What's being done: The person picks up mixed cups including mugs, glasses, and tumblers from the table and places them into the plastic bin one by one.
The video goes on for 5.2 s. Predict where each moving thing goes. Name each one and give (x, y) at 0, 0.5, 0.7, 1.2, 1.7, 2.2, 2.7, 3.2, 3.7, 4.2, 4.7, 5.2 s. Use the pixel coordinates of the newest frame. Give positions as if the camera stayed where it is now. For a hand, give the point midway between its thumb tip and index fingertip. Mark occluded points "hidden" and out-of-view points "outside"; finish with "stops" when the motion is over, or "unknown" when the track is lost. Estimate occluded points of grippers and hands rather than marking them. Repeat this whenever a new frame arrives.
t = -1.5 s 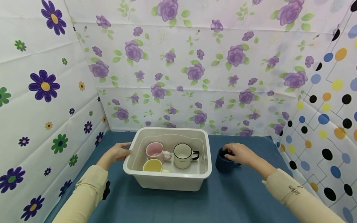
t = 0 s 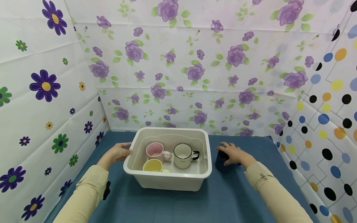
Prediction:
dark blue mug: (225, 162) (225, 162) (224, 161) (226, 162) (226, 162) (226, 161) (226, 158) (224, 155) (223, 152) (221, 147) (215, 145) (205, 148)
right hand: (216, 155) (217, 156) (218, 156) (219, 158) (220, 158) (220, 157) (220, 151) (218, 148) (215, 144) (213, 139) (207, 137) (196, 141)

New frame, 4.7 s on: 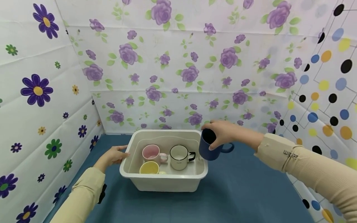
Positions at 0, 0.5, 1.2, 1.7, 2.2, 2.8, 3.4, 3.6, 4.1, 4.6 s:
dark blue mug: (210, 145) (200, 148) (189, 155) (183, 160) (181, 163) (181, 167) (180, 169) (180, 169) stops
right hand: (202, 138) (192, 142) (181, 149) (174, 155) (173, 160) (173, 164) (173, 167) stops

